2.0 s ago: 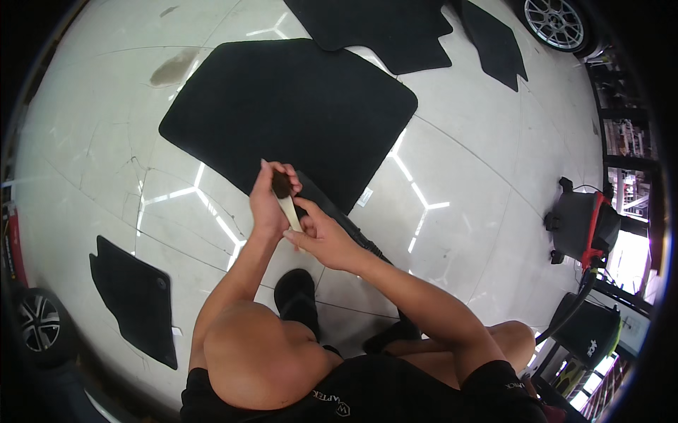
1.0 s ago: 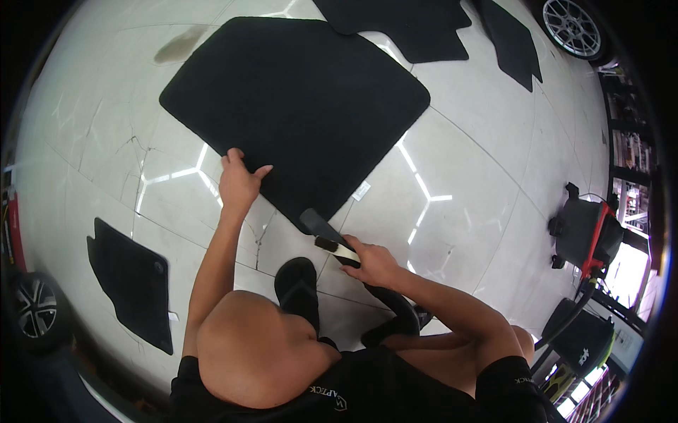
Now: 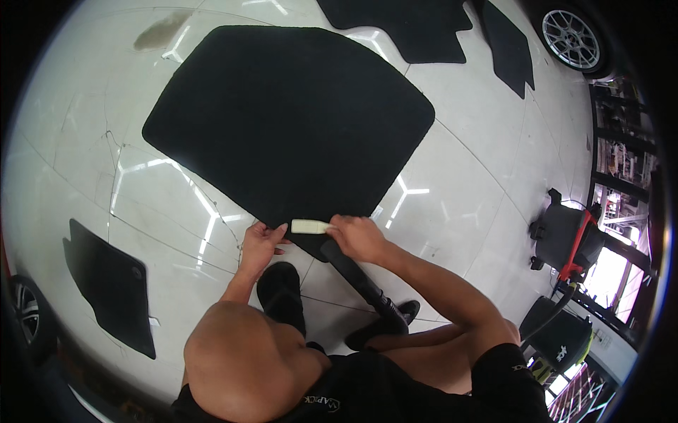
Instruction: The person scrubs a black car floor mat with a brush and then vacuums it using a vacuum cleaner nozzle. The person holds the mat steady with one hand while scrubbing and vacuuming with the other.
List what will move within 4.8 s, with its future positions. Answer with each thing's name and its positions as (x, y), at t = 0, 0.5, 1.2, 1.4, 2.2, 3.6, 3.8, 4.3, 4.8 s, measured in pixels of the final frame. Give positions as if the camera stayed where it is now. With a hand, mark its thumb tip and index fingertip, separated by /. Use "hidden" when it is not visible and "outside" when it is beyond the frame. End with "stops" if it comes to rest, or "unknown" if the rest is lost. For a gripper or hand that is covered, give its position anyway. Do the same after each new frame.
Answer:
large black car floor mat: (291, 129) (314, 134) (326, 141) (311, 140) (322, 135) (317, 138) (320, 136) (318, 139) (314, 155)
cream-handled scrub brush: (321, 227) (411, 145) (433, 132) (326, 174) (319, 144) (263, 119) (243, 155) (351, 47) (247, 101)
left hand: (286, 224)/(283, 229) (312, 234)/(308, 239) (325, 240)/(322, 242) (316, 238)/(314, 240) (263, 192)/(264, 197) (270, 199)/(269, 207) stops
right hand: (330, 231)/(337, 227) (391, 159)/(399, 160) (403, 132)/(409, 136) (345, 169)/(354, 168) (332, 156)/(342, 150) (263, 151)/(273, 146) (258, 149)/(269, 137) (317, 63)/(331, 63) (274, 97)/(288, 90)

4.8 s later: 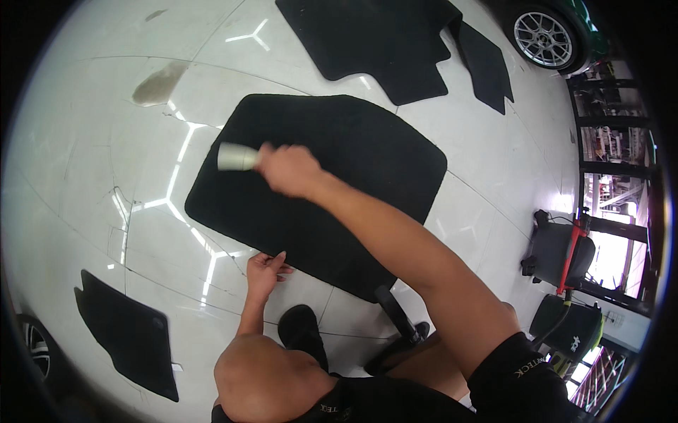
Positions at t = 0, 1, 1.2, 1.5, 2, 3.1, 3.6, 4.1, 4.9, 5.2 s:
large black car floor mat: (318, 206) (334, 186) (321, 187) (320, 188) (313, 190) (334, 189) (316, 189) (315, 188) (314, 190) (319, 187)
cream-handled scrub brush: (249, 159) (391, 150) (319, 210) (375, 141) (314, 140) (415, 123) (364, 155) (363, 208) (367, 235) (402, 204)
left hand: (282, 251)/(282, 260) (286, 248)/(283, 258) (277, 250)/(274, 259) (278, 250)/(276, 259) (276, 252)/(275, 261) (283, 252)/(282, 261) (271, 253)/(268, 263) (265, 252)/(264, 261) (263, 251)/(262, 261) (269, 247)/(267, 257)
right hand: (274, 154)/(286, 145) (378, 174)/(387, 174) (336, 219)/(345, 212) (372, 160)/(382, 161) (346, 145)/(356, 141) (385, 137)/(392, 138) (375, 172)/(381, 173) (392, 197)/(395, 191) (385, 238)/(388, 234) (411, 220)/(416, 223)

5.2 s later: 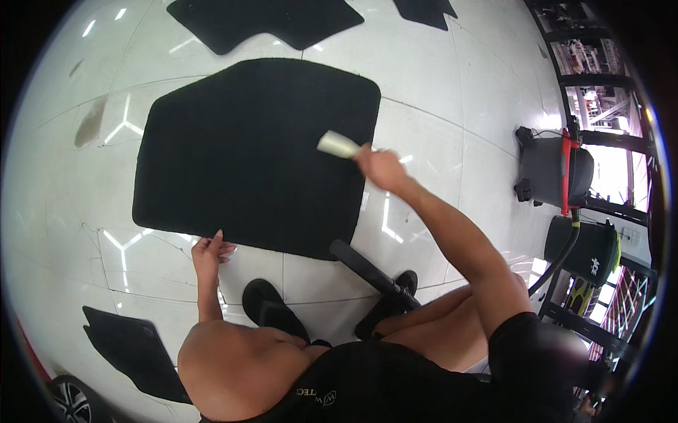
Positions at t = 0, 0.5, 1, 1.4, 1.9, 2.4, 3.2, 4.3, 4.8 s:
cream-handled scrub brush: (349, 149) (311, 230) (356, 156) (333, 195) (321, 210) (319, 214) (318, 211) (302, 182) (322, 200)
black vacuum nozzle with hose: (361, 266) (361, 266) (361, 266) (361, 266) (361, 266) (361, 266) (361, 266) (359, 246) (339, 246)
left hand: (222, 229)/(225, 239) (222, 228)/(225, 239) (237, 209)/(244, 209) (304, 221)/(300, 192) (289, 209)/(287, 211) (293, 207)/(298, 205) (287, 203)/(309, 198) (300, 208)/(299, 184) (304, 208)/(314, 197)
right hand: (362, 163)/(371, 165) (330, 209)/(339, 206) (375, 166)/(375, 153) (355, 198)/(352, 185) (344, 213)/(342, 201) (339, 217)/(338, 205) (340, 212)/(340, 190) (357, 269)/(360, 240) (340, 267)/(351, 241)

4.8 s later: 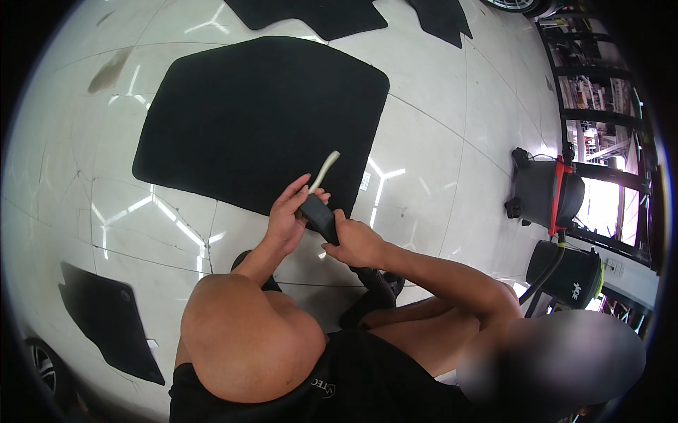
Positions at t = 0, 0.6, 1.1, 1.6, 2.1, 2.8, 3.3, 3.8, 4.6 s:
cream-handled scrub brush: (319, 179) (297, 173) (283, 166) (266, 163) (260, 151) (298, 178) (298, 170) (285, 173) (279, 167)
black vacuum nozzle with hose: (331, 225) (322, 222) (317, 223) (324, 215) (325, 235) (308, 221) (309, 215) (292, 235) (330, 201)
left hand: (300, 183)/(311, 176) (293, 177)/(310, 171) (282, 171)/(304, 173) (262, 164)/(283, 165) (263, 154)/(281, 153) (289, 175)/(297, 191) (287, 171)/(296, 189) (276, 167)/(293, 186) (282, 178)/(289, 184)
right hand: (328, 248)/(341, 224) (317, 243)/(331, 220) (315, 245)/(328, 220) (320, 236)/(336, 213) (324, 253)/(334, 231) (313, 243)/(323, 224) (310, 235)/(323, 214) (300, 257)/(307, 232) (322, 216)/(340, 199)

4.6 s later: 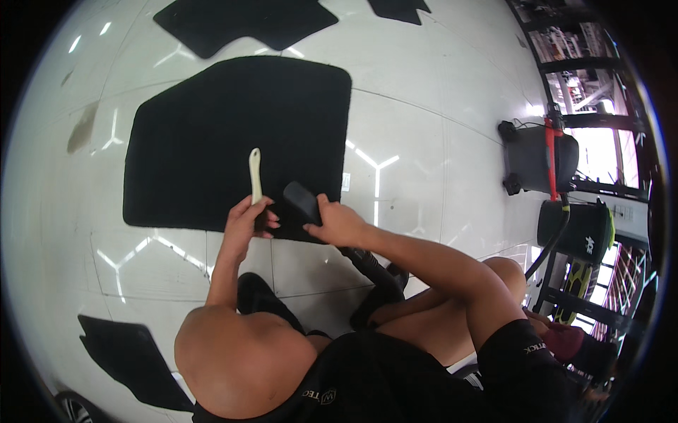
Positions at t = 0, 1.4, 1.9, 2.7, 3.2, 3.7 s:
cream-handled scrub brush: (256, 188) (299, 116) (401, 161) (295, 212) stops
black vacuum nozzle with hose: (314, 210) (355, 159) (355, 159) (337, 160) (391, 139) (404, 140)
left hand: (262, 198)/(271, 202) (307, 209)/(299, 206) (265, 220)/(270, 233) (272, 214)/(261, 185) (290, 216)/(278, 168) (289, 216)/(278, 169)
right hand: (310, 226)/(326, 205) (325, 138)/(330, 141) (407, 174)/(408, 175) (352, 204)/(356, 176) (395, 171)/(399, 164) (395, 183)/(404, 169)

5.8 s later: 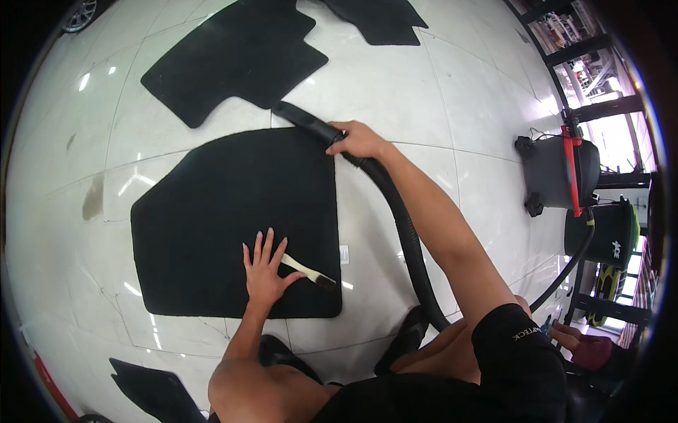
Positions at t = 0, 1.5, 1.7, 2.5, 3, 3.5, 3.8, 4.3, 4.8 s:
large black car floor mat: (239, 225) (239, 225) (239, 225) (244, 223) (253, 200) (272, 170) (280, 165) (281, 169) (269, 192)
cream-handled scrub brush: (307, 272) (297, 371) (292, 353) (288, 332) stops
black vacuum nozzle with hose: (311, 124) (389, 179) (375, 170) (359, 175) (365, 170) (392, 164) (398, 189) (379, 210) (370, 213)
left hand: (305, 275)/(285, 240) (286, 354)/(277, 352) (282, 339)/(272, 333) (184, 294)/(195, 302) (203, 257)/(218, 257) (277, 260)/(296, 262) (230, 271)/(212, 274) (224, 270)/(223, 279) (213, 292)/(211, 299)
right hand: (333, 147)/(335, 123) (395, 216)/(400, 207) (378, 231)/(377, 206) (351, 220)/(360, 204) (356, 217)/(364, 201) (379, 200)/(397, 160) (386, 209)/(400, 181) (361, 236)/(369, 201) (367, 242)/(370, 204)

